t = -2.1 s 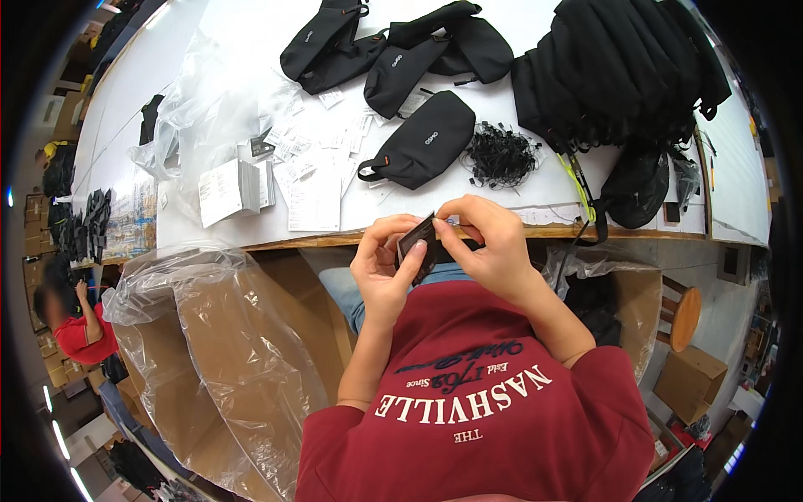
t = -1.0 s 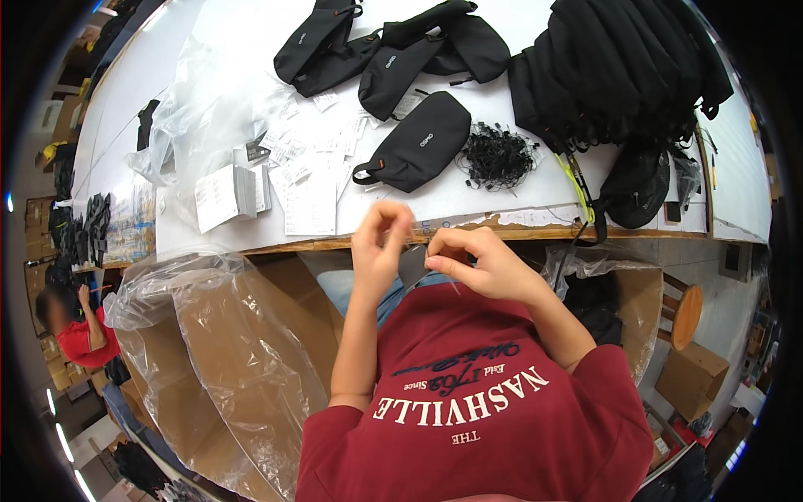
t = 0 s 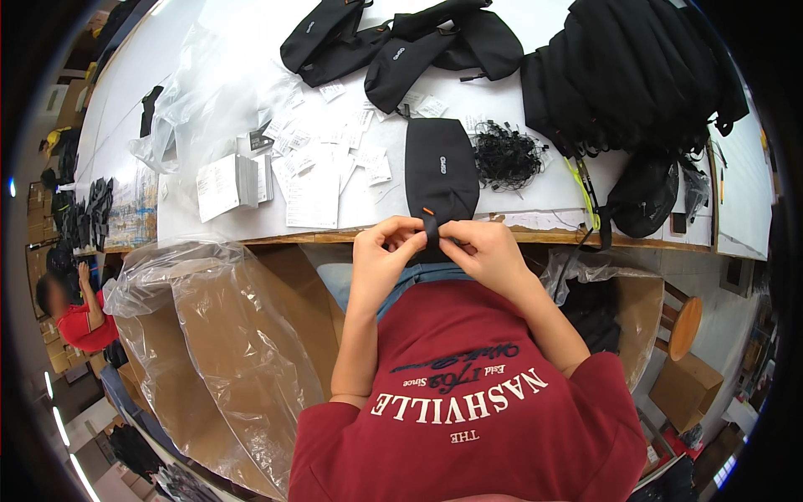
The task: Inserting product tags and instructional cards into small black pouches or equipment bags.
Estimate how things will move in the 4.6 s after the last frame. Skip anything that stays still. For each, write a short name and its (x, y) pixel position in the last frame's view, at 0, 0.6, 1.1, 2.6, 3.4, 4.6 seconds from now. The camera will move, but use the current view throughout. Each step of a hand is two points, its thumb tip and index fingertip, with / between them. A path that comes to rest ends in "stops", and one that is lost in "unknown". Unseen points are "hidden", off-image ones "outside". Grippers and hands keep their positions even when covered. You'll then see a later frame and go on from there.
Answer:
black zip pouch with logo: (442, 171) (433, 179) (436, 177) (443, 172) (438, 238) (411, 241)
black folded hang tag with string: (427, 254) (428, 254) (412, 262) hidden (467, 285) (456, 294)
left hand: (423, 238)/(424, 229) (391, 227)/(389, 225) (430, 250)/(425, 251) (482, 308)/(478, 302) (421, 260)/(432, 246) (415, 268)/(422, 258)
right hand: (442, 243)/(443, 237) (464, 224)/(465, 209) (448, 238)/(442, 224) (432, 223)/(448, 203) (478, 246)/(484, 240) (460, 269)/(461, 260)

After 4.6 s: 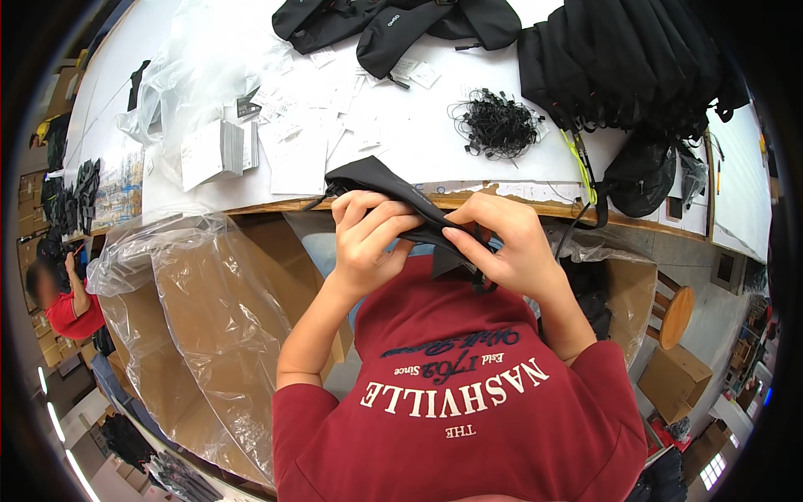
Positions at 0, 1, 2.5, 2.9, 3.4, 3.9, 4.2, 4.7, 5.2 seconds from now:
black zip pouch with logo: (401, 201) (397, 193) (381, 268) (395, 294) (395, 300) (404, 226) (425, 232) (423, 242) (412, 200)
black folded hang tag with string: (448, 261) (442, 256) hidden (426, 140) (407, 151) (428, 148) hidden hidden hidden
small white sachet: hidden hidden hidden hidden hidden hidden hidden (352, 138) (388, 195)
left hand: (405, 234)/(413, 222) (398, 227)/(406, 213) (369, 278)/(367, 264) (394, 317)/(396, 302) (402, 327)/(402, 311) (379, 262)/(374, 248) (403, 253)/(402, 240) (364, 124)/(365, 109) (404, 159)/(402, 148)
right hand: (453, 234)/(455, 223) (442, 232)/(445, 222) (543, 157)/(501, 149) (440, 134)/(424, 152) (415, 145)/(407, 173) (446, 150)/(458, 154) (429, 227)/(442, 211) (456, 253)/(472, 241) (462, 207)/(473, 191)

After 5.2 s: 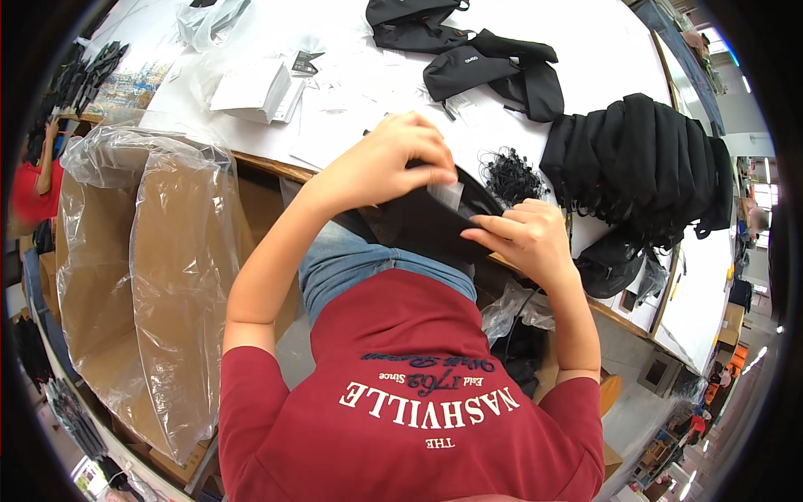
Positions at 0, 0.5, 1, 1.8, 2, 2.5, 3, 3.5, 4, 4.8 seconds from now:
black zip pouch with logo: (433, 213) (409, 166) (390, 169) (391, 172) (393, 171) (430, 206) (431, 212) (431, 217) (434, 247) (394, 183)
left hand: (444, 176)/(445, 167) (384, 184)/(404, 155) (363, 179)/(396, 160) (377, 163)/(389, 156) (381, 161)/(389, 153) (439, 198)/(434, 176) (440, 200)/(438, 182) (437, 202)/(438, 184) (430, 229)/(438, 212) (381, 90)/(404, 108)
right hand: (471, 236)/(485, 225) (445, 223)/(455, 194) (427, 235)/(432, 204) (439, 221)/(442, 208) (448, 213)/(447, 212) (484, 166)/(489, 145) (483, 180)/(488, 174) (485, 174)/(488, 171) (485, 192)/(484, 192) (416, 256)/(415, 251)

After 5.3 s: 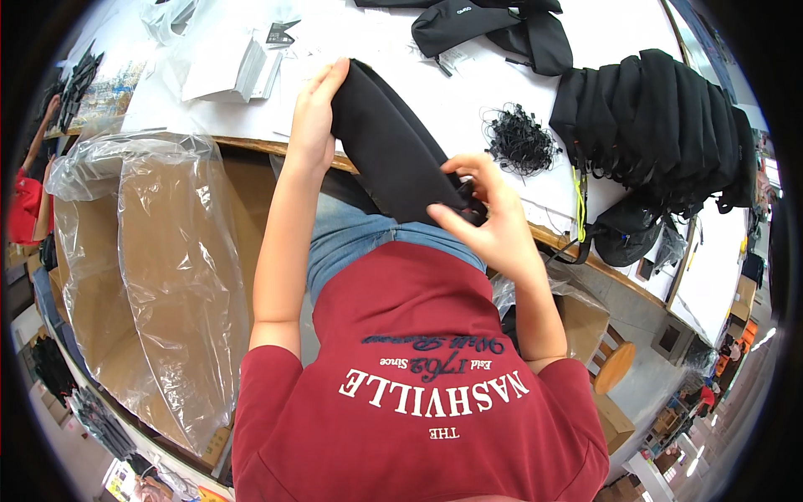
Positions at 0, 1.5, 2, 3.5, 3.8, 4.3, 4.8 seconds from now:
black zip pouch with logo: (395, 148) (702, 215) (688, 179) hidden hidden hidden hidden
black folded hang tag with white label: hidden hidden hidden (316, 102) (322, 104) (346, 183) (366, 194)
thin black tag string: hidden hidden hidden (597, 133) (583, 112) (509, 107) (523, 108)
left hand: (341, 60)/(366, 63) (381, 173)/(392, 171) (409, 198)/(417, 195) (340, 128)/(311, 81) (350, 127)/(306, 72) (351, 184)/(341, 157) (371, 186)/(366, 173)
right hand: (440, 212)/(452, 172) (707, 278)/(706, 272) (706, 182)/(717, 174) (591, 129)/(590, 135) (589, 114)/(585, 111) (513, 122)/(498, 114) (544, 111)/(533, 110)

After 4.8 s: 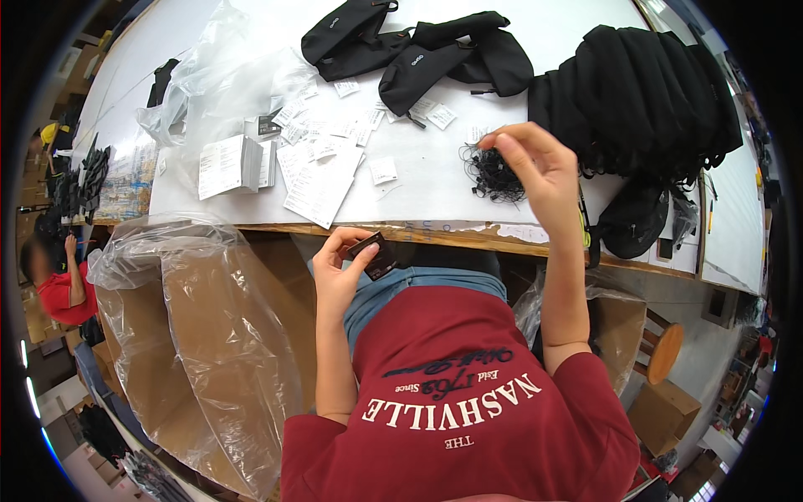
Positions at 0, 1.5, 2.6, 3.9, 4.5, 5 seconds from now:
black folded hang tag with white label: (373, 256) (392, 243) (407, 269) (428, 227) (429, 241) (421, 294)
thin black tag string: (479, 146) (412, 223) (410, 238) (440, 187) (442, 202) (443, 289)
black zip pouch with logo: (336, 26) (336, 26) (336, 26) (344, 26) (369, 68) (396, 132)
black zip pouch: (364, 56) (364, 56) (364, 56) (381, 43) (442, 30) (467, 123)
black zip pouch: (365, 29) (365, 29) (365, 29) (370, 20) (389, 101) (368, 174)
left hand: (375, 248)/(369, 237) (400, 240)/(390, 225) (394, 251)/(393, 251) (369, 65)/(374, 29) (346, 111)/(371, 85) (446, 175)/(458, 150)
right hand: (499, 142)/(491, 143) (414, 232)/(417, 224) (407, 258)/(408, 250) (444, 198)/(442, 211) (447, 217)/(447, 227) (446, 285)/(444, 290)

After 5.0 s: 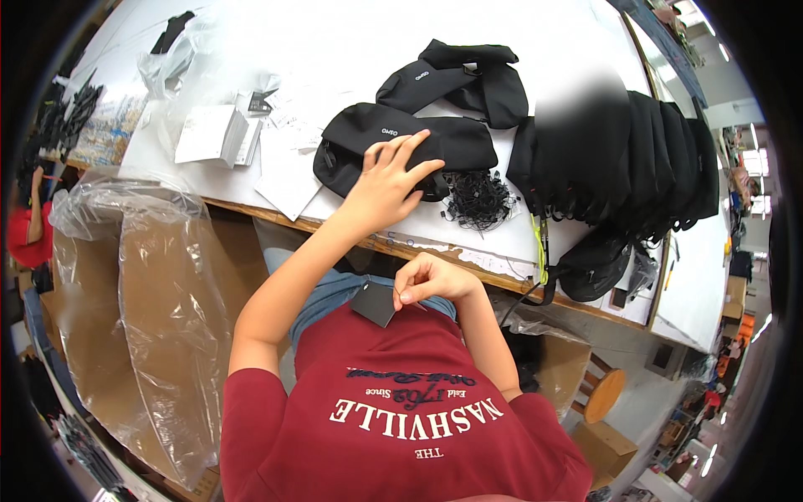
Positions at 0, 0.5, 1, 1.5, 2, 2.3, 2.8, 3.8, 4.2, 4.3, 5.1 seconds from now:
black folded hang tag with white label: (375, 302) (414, 238) (410, 231) (406, 271) (403, 268) (401, 270) (389, 270) (403, 287) (413, 280) (413, 278) (405, 278)
thin black tag string: (398, 301) (423, 229) (400, 245) (394, 250) (389, 254) (386, 256) (395, 273) (398, 263) (404, 259) (404, 258) (398, 262)
black zip pouch with logo: (383, 138) (366, 170) (361, 176) (360, 179) (368, 177) (367, 183) (361, 184) stops
black zip pouch: (454, 144) (432, 147) stops
black zip pouch: (345, 173) (318, 174) stops
left hand: (420, 190)/(438, 168) (391, 234)/(386, 229) (390, 241)/(390, 232) (387, 255)/(387, 255) (383, 261)/(379, 251) (364, 266)/(360, 263) (370, 299)/(373, 294) (379, 254)/(383, 231) (385, 262)/(394, 234) (388, 264)/(396, 234) (391, 266)/(394, 231)
right hand: (402, 297)/(398, 302) (424, 248)/(422, 247) (403, 247)/(407, 243) (409, 247)/(413, 247) (406, 247)/(411, 248) (403, 249)/(407, 247) (412, 257)/(406, 245) (420, 263)/(410, 263) (424, 256)/(418, 248) (420, 256)/(414, 247) (406, 262)/(408, 246)

